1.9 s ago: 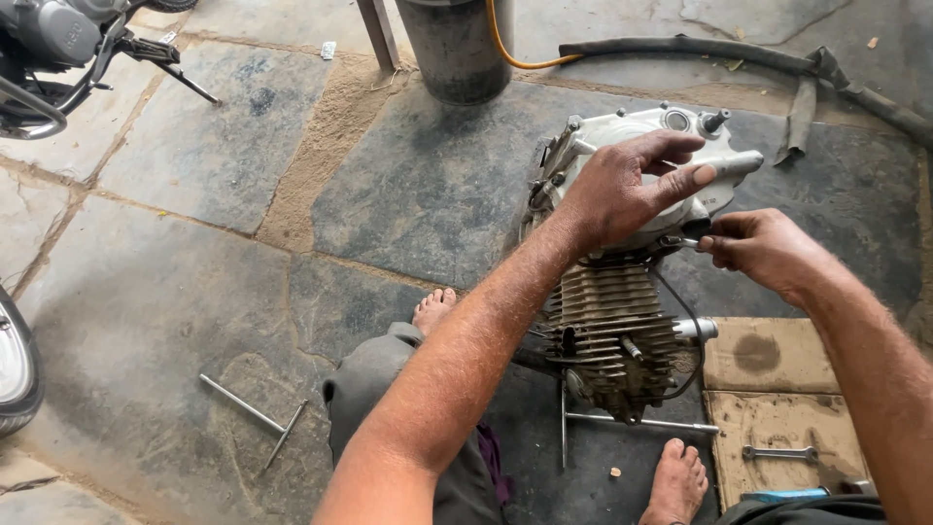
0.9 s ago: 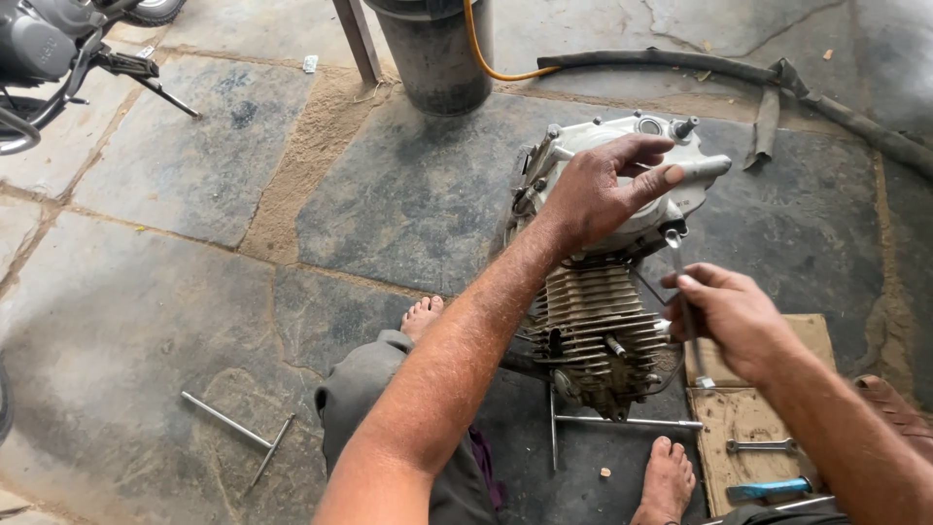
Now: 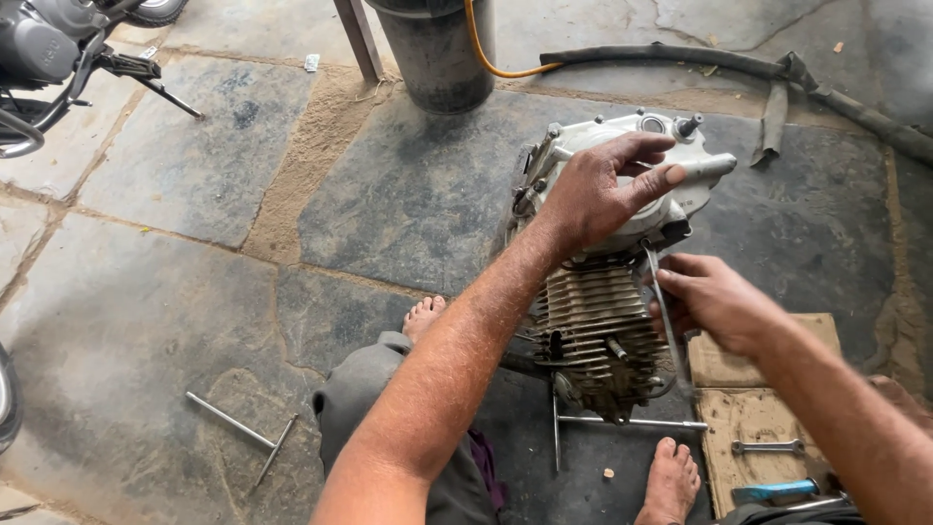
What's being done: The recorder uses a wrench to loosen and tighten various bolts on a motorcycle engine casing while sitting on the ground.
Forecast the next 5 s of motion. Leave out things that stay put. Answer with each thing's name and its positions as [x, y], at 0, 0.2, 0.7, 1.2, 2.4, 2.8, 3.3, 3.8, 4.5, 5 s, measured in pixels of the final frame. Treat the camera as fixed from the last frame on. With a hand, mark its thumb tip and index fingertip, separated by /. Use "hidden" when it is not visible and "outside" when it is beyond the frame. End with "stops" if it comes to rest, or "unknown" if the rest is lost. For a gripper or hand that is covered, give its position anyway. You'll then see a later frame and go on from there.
silver ring wrench: [665, 315] [659, 316] [709, 269] [710, 294] [686, 315] [685, 312] [691, 302] [681, 307] [689, 289] [701, 282]
left hand: [681, 176]/[669, 140] [684, 173]/[668, 137] [681, 175]/[666, 139] [681, 183]/[665, 148] [679, 183]/[663, 149] [683, 182]/[669, 147] [589, 189]/[573, 158] [556, 263]/[533, 251] [575, 259]/[550, 238] [564, 253]/[589, 190]
right hand: [658, 269]/[643, 282] [659, 269]/[640, 273] [679, 254]/[673, 266] [667, 262]/[662, 277] [657, 258]/[663, 298] [659, 261]/[655, 302] [658, 285]/[658, 298] [670, 297]/[657, 313] [692, 283]/[679, 316] [688, 267]/[689, 303]

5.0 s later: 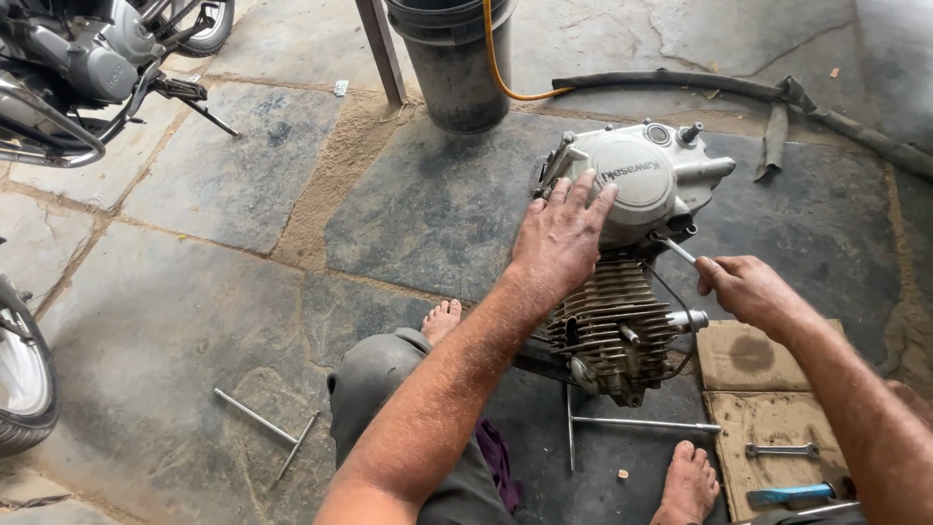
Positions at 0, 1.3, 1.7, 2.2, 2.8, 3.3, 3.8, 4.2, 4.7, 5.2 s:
silver ring wrench: [714, 274] [710, 283] [748, 250] [670, 277] [654, 281] [662, 294] [592, 321] [654, 284] [657, 263] [606, 319]
left hand: [586, 243]/[608, 185] [631, 226]/[615, 183] [614, 225]/[590, 197] [586, 233]/[574, 230] [585, 242]/[575, 244] [588, 252]/[575, 249] [575, 248]/[583, 247] [580, 231]/[571, 236] [582, 245]/[581, 245] [575, 235]/[573, 238]
right hand: [702, 260]/[704, 295] [693, 260]/[696, 276] [741, 239]/[729, 278] [666, 275]/[655, 284] [648, 278]/[641, 295] [644, 275]/[643, 301] [591, 296]/[579, 301] [648, 277]/[633, 290] [644, 252]/[645, 260] [599, 293]/[588, 287]

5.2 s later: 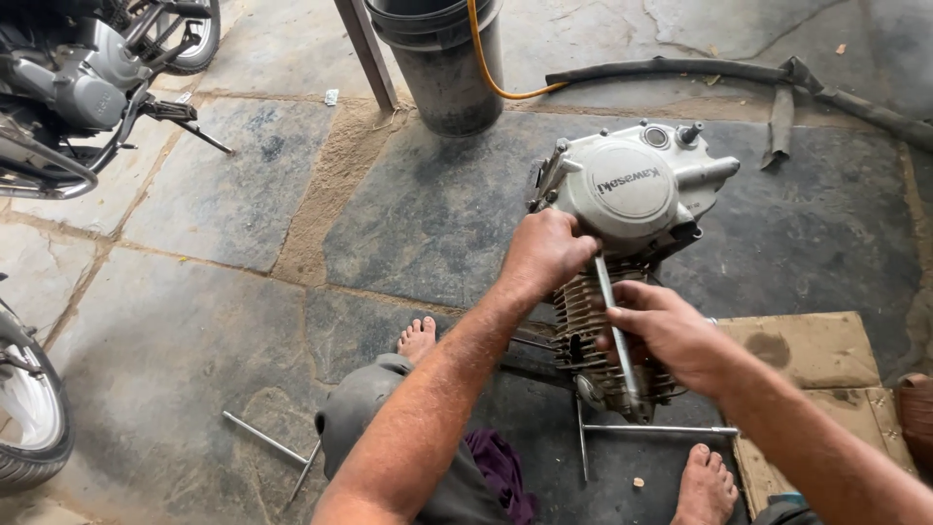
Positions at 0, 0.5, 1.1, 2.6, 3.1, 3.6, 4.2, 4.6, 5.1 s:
silver ring wrench: [615, 330] [666, 275] [601, 331] [602, 336] [667, 282] [659, 308] [630, 328] [604, 349] [672, 286]
left hand: [580, 243]/[577, 245] [586, 248]/[584, 251] [585, 222]/[573, 234] [587, 248]/[582, 246] [587, 247]/[577, 255] [593, 249]/[583, 257] [597, 246]/[582, 247] [595, 259]/[588, 250] [587, 214]/[576, 239]
right hand: [608, 303]/[595, 296] [648, 268]/[649, 283] [600, 312]/[590, 310] [601, 315]/[588, 317] [655, 277]/[650, 280] [639, 292]/[634, 294] [615, 308]/[613, 312] [600, 352]/[591, 349] [665, 281]/[647, 286]

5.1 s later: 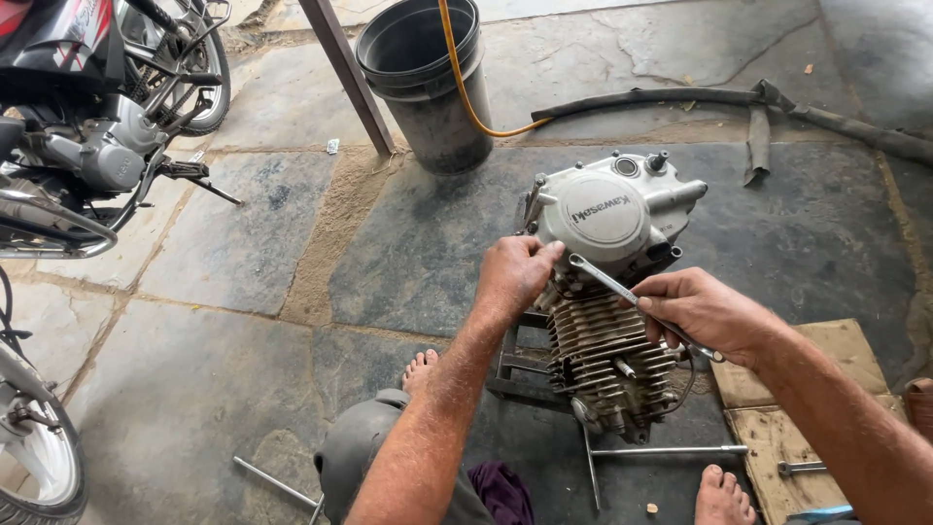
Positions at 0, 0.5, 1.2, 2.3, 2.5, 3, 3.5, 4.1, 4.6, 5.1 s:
silver ring wrench: [644, 306] [654, 313] [596, 361] [595, 358] [606, 359] [652, 298] [596, 359] [613, 359] [630, 335] [656, 297]
left hand: [556, 244]/[549, 268] [570, 279]/[561, 284] [570, 279]/[564, 274] [574, 278]/[566, 274] [574, 285]/[576, 278] [574, 282]/[571, 280] [578, 281]/[572, 274] [586, 285]/[581, 278] [572, 278]/[573, 272] [578, 277]/[572, 277]
right hand: [637, 302]/[622, 308] [637, 305]/[627, 313] [587, 362]/[585, 366] [589, 357]/[581, 346] [601, 362]/[588, 359] [633, 290]/[650, 297] [588, 347]/[580, 348] [611, 384]/[600, 377] [626, 342]/[618, 353] [656, 293]/[667, 301]

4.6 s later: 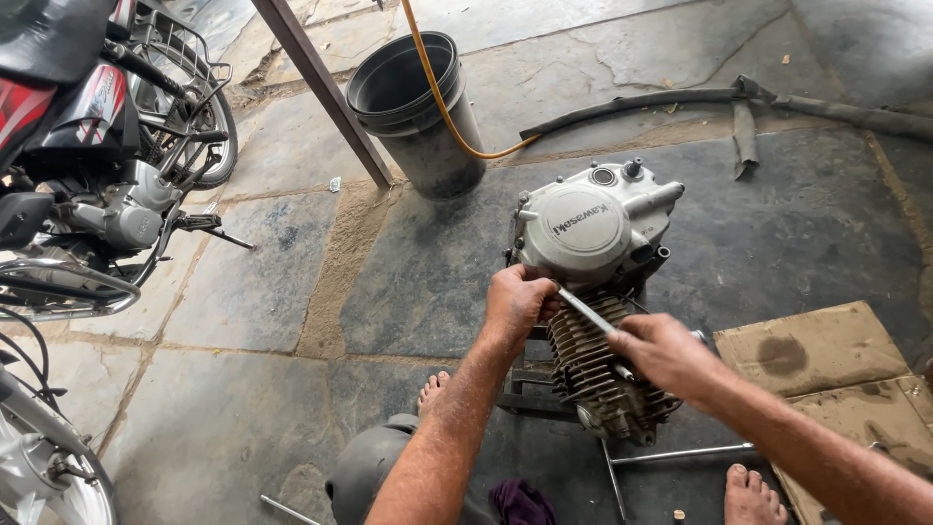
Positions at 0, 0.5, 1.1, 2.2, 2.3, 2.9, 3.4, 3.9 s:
silver ring wrench: [615, 335] [636, 295] [572, 370] [636, 309] [630, 326] [587, 371] [633, 309] [639, 304]
right hand: [611, 343]/[606, 355] [634, 292]/[649, 298] [564, 374]/[567, 387] [639, 314]/[639, 315] [631, 330]/[631, 326] [577, 371]/[576, 380] [640, 324]/[643, 314] [647, 314]/[644, 306]

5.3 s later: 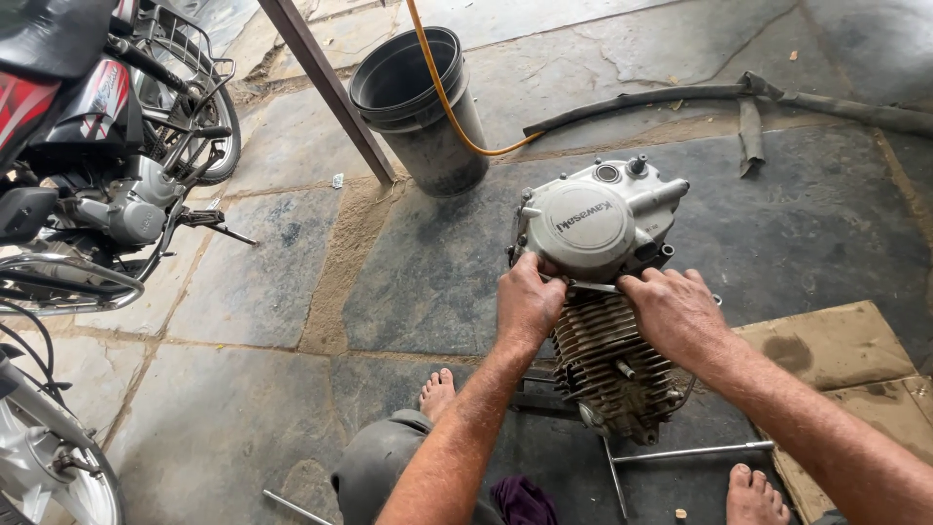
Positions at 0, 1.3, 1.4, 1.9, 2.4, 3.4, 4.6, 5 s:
silver ring wrench: [641, 292] [645, 294] [639, 304] [574, 360] [623, 313] [641, 293] [596, 358] [636, 316]
left hand: [559, 279]/[554, 270] [561, 281]/[551, 267] [562, 280]/[550, 266] [561, 280]/[545, 261] [554, 272]/[551, 269] [557, 284]/[524, 258] [552, 280]/[529, 258] [543, 268]/[527, 258]
right hand: [631, 300]/[626, 291] [631, 295]/[637, 299] [622, 307]/[627, 302] [563, 371]/[570, 383] [626, 321]/[632, 319] [666, 306]/[649, 301] [592, 366]/[604, 367] [655, 334]/[650, 325]

